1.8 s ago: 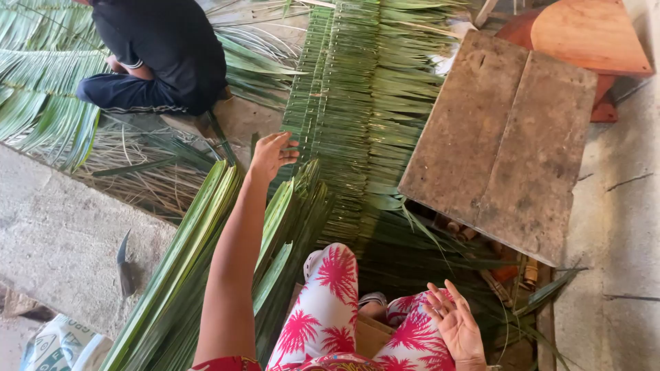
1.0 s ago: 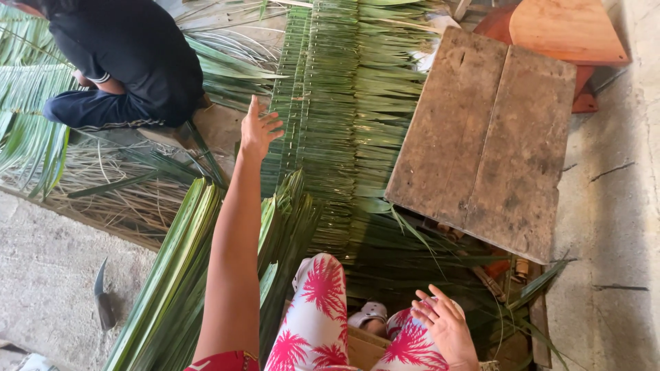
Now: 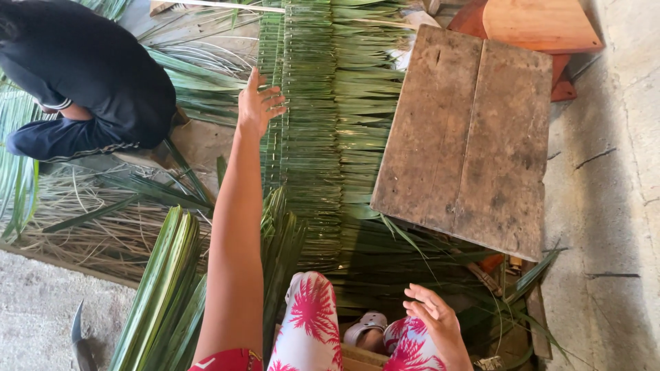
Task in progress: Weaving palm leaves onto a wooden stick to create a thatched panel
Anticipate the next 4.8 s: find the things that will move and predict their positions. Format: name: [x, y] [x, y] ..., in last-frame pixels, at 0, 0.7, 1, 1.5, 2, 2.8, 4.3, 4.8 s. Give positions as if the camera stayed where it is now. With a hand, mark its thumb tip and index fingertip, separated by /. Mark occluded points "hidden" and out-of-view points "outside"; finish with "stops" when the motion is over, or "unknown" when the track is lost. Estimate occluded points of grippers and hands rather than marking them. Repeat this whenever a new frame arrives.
long pale wooden stick: hidden outside [234, 24] [267, 80] [282, 110] [289, 113] [439, 278] [447, 301]
left hand: [253, 71]/[266, 77] [237, 10]/[256, 28] [273, 27]/[277, 27] [328, 107]/[331, 117] [353, 183]/[357, 169] [271, 78]/[274, 67] [440, 182]/[441, 178] [449, 282]/[452, 276]
right hand: [414, 305]/[411, 286] [415, 305]/[414, 287] [411, 305]/[410, 289] [374, 147]/[380, 124] [314, 150]/[324, 149] [376, 245]/[387, 246] outside unknown

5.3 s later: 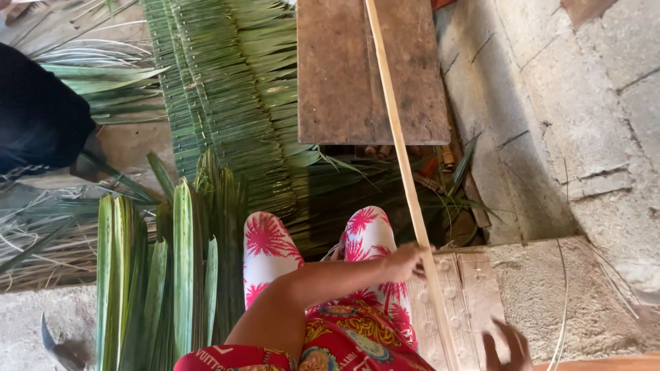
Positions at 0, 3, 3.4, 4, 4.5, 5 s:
long pale wooden stick: [410, 191] [435, 250] [438, 254] [422, 231] [416, 228] [411, 227]
left hand: [431, 249]/[436, 249] [425, 224]/[418, 229] [434, 253]/[425, 256] [434, 275]/[417, 280] [346, 240]/[352, 244] [325, 231]/[329, 233]

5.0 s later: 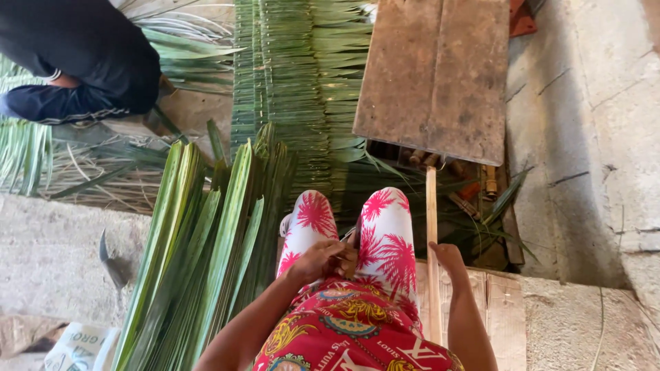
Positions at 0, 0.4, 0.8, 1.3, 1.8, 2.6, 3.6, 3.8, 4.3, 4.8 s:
long pale wooden stick: [433, 258] [431, 251] [443, 268] stops
thin green palm strip: [602, 325] [602, 325] [602, 325] [602, 325] outside outside [596, 269] [533, 247] [396, 234] [369, 227]
left hand: [346, 243]/[349, 246] [302, 223]/[307, 222] [281, 233]/[284, 233] [293, 228]/[302, 231] [286, 227]/[295, 231] [289, 228]/[297, 231] [312, 233]/[320, 232] [355, 230]/[359, 228] [375, 230]/[381, 215] [336, 209]/[342, 199]
right hand: [428, 241]/[434, 255] [432, 247]/[439, 266] [452, 265]/[455, 267] outside outside outside [549, 288]/[549, 279] [505, 259]/[503, 254] [405, 240]/[399, 234] [439, 313]/[427, 312]

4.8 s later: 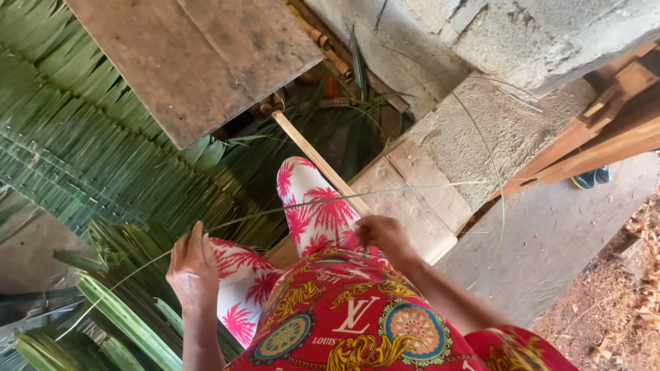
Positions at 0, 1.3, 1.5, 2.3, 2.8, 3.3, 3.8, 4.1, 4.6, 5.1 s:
thin green palm strip: [253, 215] [266, 256] [278, 255] [197, 294] [198, 310] [237, 198] [233, 191] [226, 222] [222, 232] [219, 233]
left hand: [202, 238]/[197, 225] [338, 220]/[342, 215] [340, 218]/[345, 216] [351, 204]/[359, 197] [325, 209]/[333, 203] [267, 218]/[272, 210] [249, 223]/[252, 218] [244, 229]/[249, 222] [251, 225]/[255, 219] [242, 238]/[246, 228]
right hand: [364, 219]/[356, 227] [371, 194]/[367, 202] [378, 206]/[384, 186] [380, 181]/[374, 183] [342, 160]/[344, 169] [392, 38]/[391, 31] [267, 183]/[246, 164] [273, 185]/[264, 180] [274, 149]/[269, 149] [311, 78]/[308, 46]

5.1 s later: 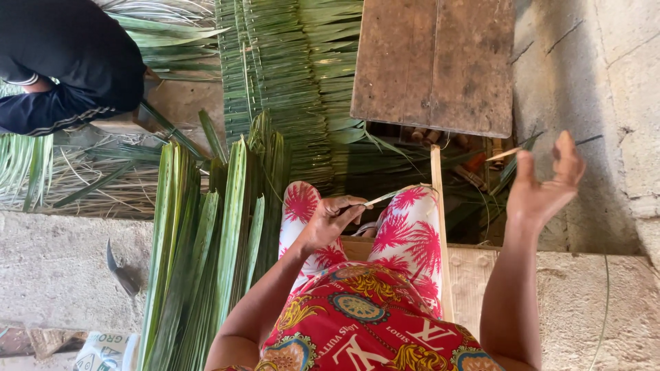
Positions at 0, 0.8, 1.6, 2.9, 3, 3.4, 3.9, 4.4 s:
thin green palm strip: [382, 198] [377, 205] [378, 207] [397, 206] [393, 205] [405, 193] [397, 202] [380, 205]
left hand: [360, 210]/[369, 206] [354, 207]/[362, 205] [349, 207]/[356, 203] [362, 193]/[374, 180] [397, 200]/[405, 183] [408, 196]/[411, 191] [382, 209]/[389, 211] [382, 208]/[391, 201]
right hand: [526, 151]/[559, 131] [406, 218]/[407, 201] [427, 187]/[416, 192] [361, 217]/[357, 217] [359, 209]/[358, 203] [353, 239]/[346, 237] [429, 190]/[432, 176] [378, 216]/[379, 221]

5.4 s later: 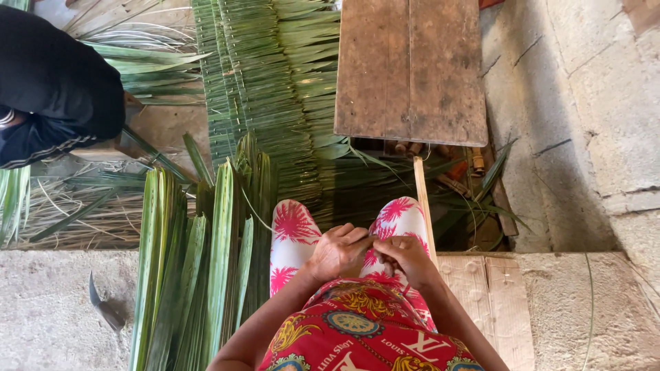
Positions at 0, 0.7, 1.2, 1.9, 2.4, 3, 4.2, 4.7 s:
thin green palm strip: [369, 240] [361, 245] [364, 240] [367, 241] [365, 231] [367, 231] [376, 207] [370, 239]
left hand: [369, 243]/[373, 241] [365, 267]/[361, 263] [369, 248]/[370, 240] [368, 248]/[370, 242] [361, 236]/[366, 229] [361, 238]/[366, 233] [371, 207]/[376, 207] [369, 249]/[374, 236]
right hand: [378, 246]/[380, 254] [378, 258]/[370, 259] [380, 246]/[375, 243] [378, 241]/[375, 236] [370, 234]/[369, 226] [370, 231]/[371, 226] [402, 204]/[392, 203] [375, 247]/[377, 260]

